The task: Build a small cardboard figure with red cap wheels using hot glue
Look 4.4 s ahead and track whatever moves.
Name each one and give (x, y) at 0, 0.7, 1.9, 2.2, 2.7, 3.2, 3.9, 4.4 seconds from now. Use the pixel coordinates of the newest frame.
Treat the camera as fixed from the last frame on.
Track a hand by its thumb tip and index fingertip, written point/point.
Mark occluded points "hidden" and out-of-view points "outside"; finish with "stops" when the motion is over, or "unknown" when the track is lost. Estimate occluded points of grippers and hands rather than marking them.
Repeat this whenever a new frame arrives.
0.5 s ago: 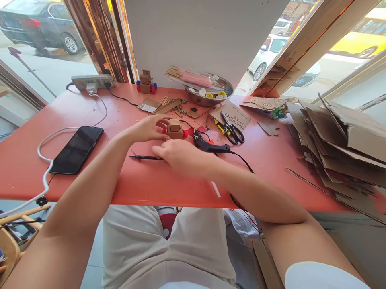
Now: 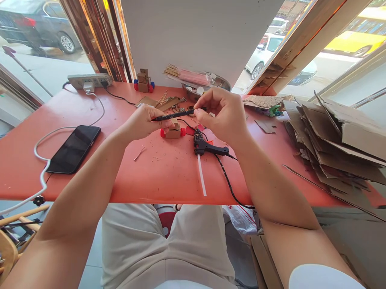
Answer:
black marker pen: (173, 116) (194, 117) (191, 142) stops
left hand: (175, 123)/(170, 129) (170, 109)/(168, 118) (163, 130)/(175, 118) stops
right hand: (189, 113)/(189, 112) (186, 103)/(178, 118) (173, 133)/(180, 132) stops

